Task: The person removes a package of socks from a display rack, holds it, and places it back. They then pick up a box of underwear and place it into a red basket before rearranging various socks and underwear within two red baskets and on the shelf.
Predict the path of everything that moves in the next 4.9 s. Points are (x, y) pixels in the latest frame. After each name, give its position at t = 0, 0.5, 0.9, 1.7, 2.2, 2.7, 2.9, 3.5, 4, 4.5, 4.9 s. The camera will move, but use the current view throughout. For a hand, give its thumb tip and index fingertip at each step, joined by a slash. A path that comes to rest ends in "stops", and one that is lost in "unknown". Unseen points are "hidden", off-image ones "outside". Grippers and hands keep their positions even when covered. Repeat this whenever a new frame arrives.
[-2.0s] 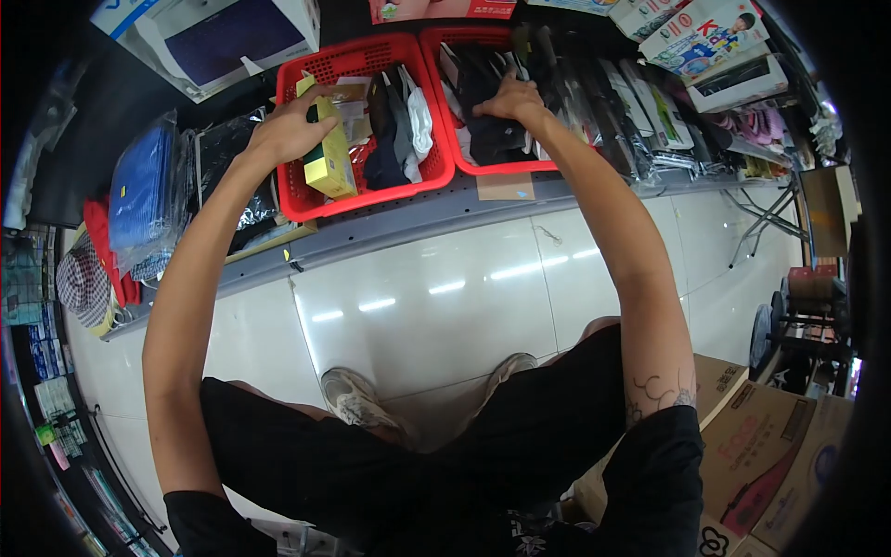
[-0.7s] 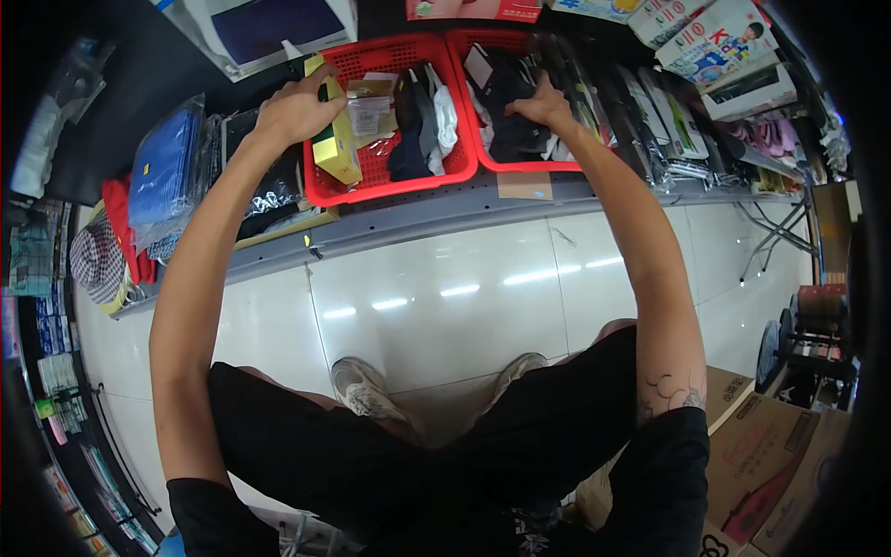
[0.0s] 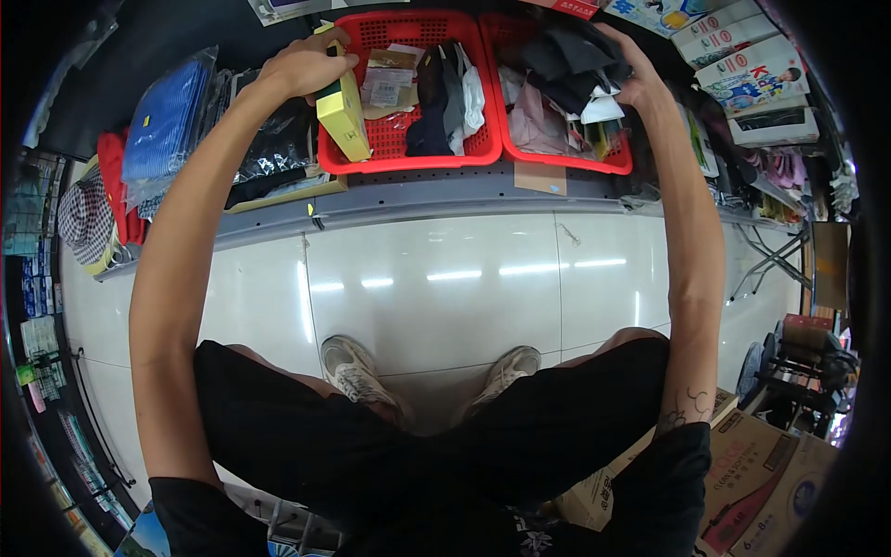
bunch of black and white socks: (574, 67) (438, 74) (398, 97) stops
pale pink sock: hidden (483, 111) (470, 93) (502, 64) (520, 76) stops
stack of packaged dark socks: (612, 89) (612, 89) (612, 89) (612, 89) (612, 89) (613, 99) (606, 104) (575, 110) (592, 95) (610, 76) (608, 89)
left hand: (352, 59)/(345, 40) (351, 62)/(346, 39) (349, 70)/(347, 45) (357, 72)/(354, 51) (359, 70)/(358, 52) (357, 73)/(356, 52) (361, 70)/(360, 50) (364, 70)/(361, 52) (353, 75)/(351, 51) (363, 71)/(361, 53) (366, 71)/(364, 53)
right hand: (595, 27)/(579, 31) (429, 28)/(421, 37) (376, 107)/(421, 49) (519, 55)/(510, 53) (550, 126)/(527, 82) (622, 88)/(605, 66) (611, 88)/(594, 67) (559, 91)/(569, 68) (547, 104)/(546, 52) (606, 89)/(601, 68) (544, 96)/(564, 74)

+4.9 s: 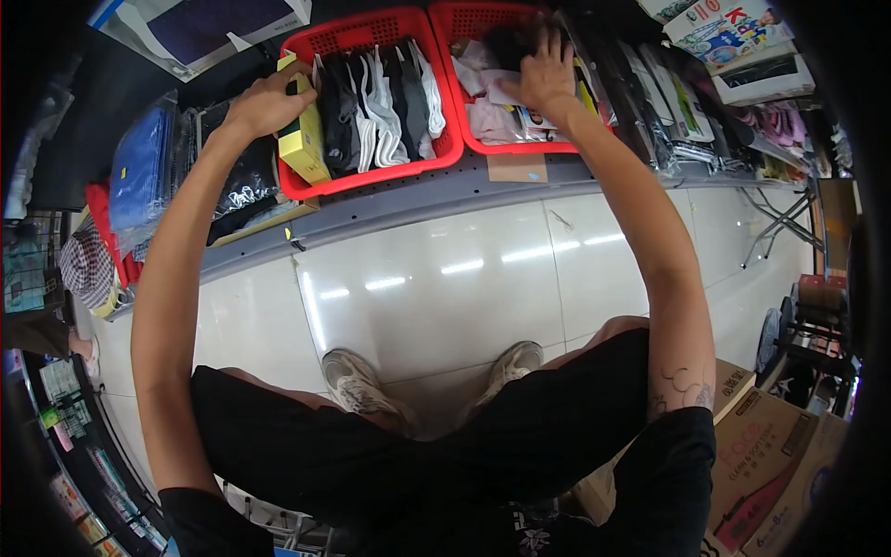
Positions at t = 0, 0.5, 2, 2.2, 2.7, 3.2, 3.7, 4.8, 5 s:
yellow cardboard box: (299, 125) (304, 115) (551, 52) (556, 61) (532, 37) (543, 51) stops
stack of packaged dark socks: (568, 63) (542, 79) (601, 102) (592, 106) (587, 78) stops
left hand: (311, 92)/(309, 73) (312, 73)/(306, 54) (548, 74)/(551, 57) (502, 62)/(523, 48) (350, 74)/(336, 40) (393, 84)/(397, 53) (440, 99)/(448, 83) (402, 83)/(411, 70) (390, 80)/(400, 68)
right hand: (507, 81)/(526, 54) (554, 68)/(536, 19) (558, 48)/(570, 20) (553, 70)/(563, 28) (530, 67)/(515, 46) (518, 113)/(485, 93) (517, 128)/(503, 110) (500, 106)/(479, 96) (492, 92)/(503, 81)

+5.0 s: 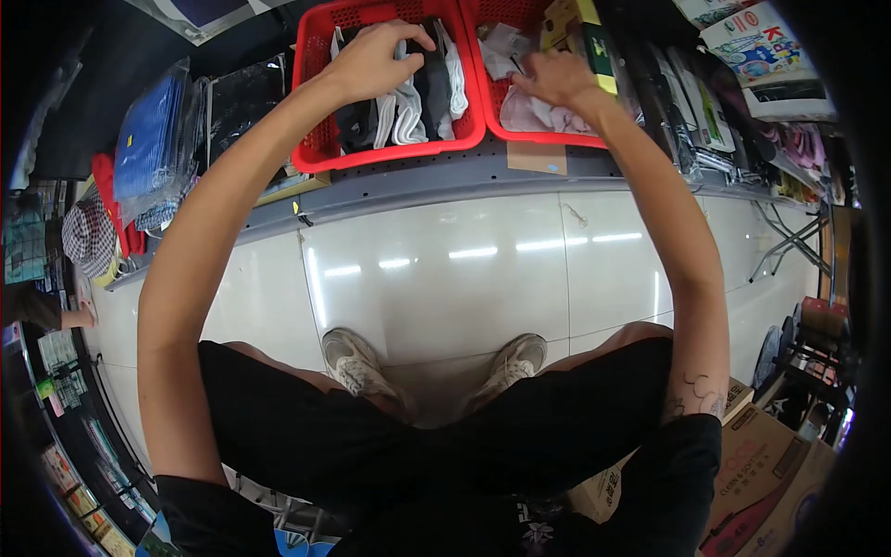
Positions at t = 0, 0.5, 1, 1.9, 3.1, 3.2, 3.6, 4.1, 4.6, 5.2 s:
yellow cardboard box: (579, 42) (579, 42) (563, 33) (561, 34) (526, 26) stops
white and orange sock pack: (546, 97) (568, 94) (569, 86) (560, 80) stops
black garment in clear plastic: (246, 109) (246, 109) (246, 109) (246, 109) (248, 122) (251, 120) (228, 87) (221, 77) (240, 97) (226, 81)
left hand: (413, 56)/(424, 44) (411, 57)/(422, 47) (388, 60)/(398, 46) (365, 64)/(372, 52) (249, 164)/(245, 118) (249, 169)/(248, 119) (206, 132)/(205, 113) (190, 125)/(192, 114) (224, 141)/(226, 119) (189, 120)/(193, 89)
right hand: (518, 78)/(529, 68) (563, 74)/(564, 57) (569, 66)/(566, 31) (572, 60)/(594, 20) (479, 52)/(470, 39) (465, 63)/(456, 51) (445, 71)/(437, 60) (433, 62)/(421, 52) (450, 59)/(437, 47) (445, 63)/(434, 51)

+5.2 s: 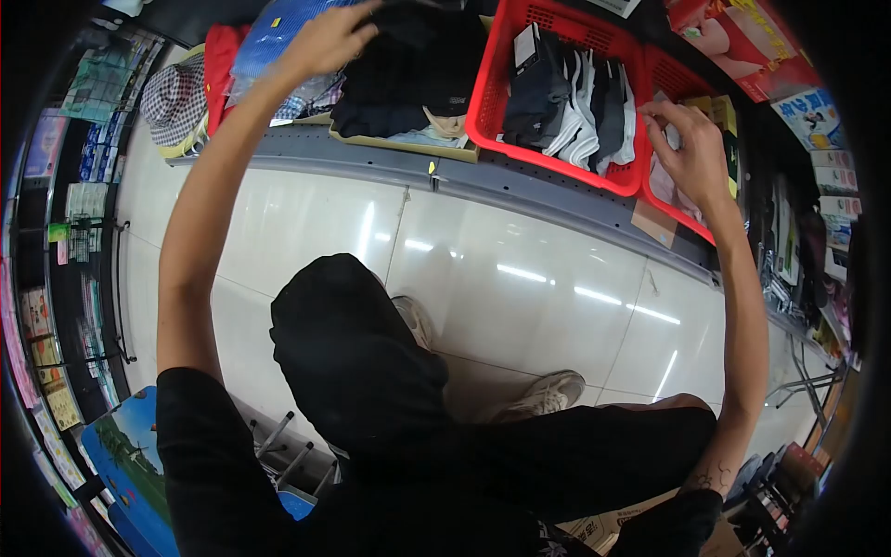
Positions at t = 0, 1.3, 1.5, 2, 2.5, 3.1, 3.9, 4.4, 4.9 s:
black garment in clear plastic: (418, 14) (418, 7) (418, 5) (421, 31) hidden hidden (419, 47) stops
left hand: (370, 30)/(386, 3) outside (382, 23)/outside (397, 65)/(430, 40) outside outside (393, 94)/(433, 49) (408, 78)/(441, 60) (578, 75)/(550, 38)
right hand: (653, 124)/(649, 109) (533, 71)/(526, 60) (537, 82)/(531, 70) (542, 88)/(534, 76) (565, 85)/(559, 71) (576, 83)/(567, 68) (590, 98)/(583, 81) (576, 139)/(560, 102) (610, 106)/(631, 82)

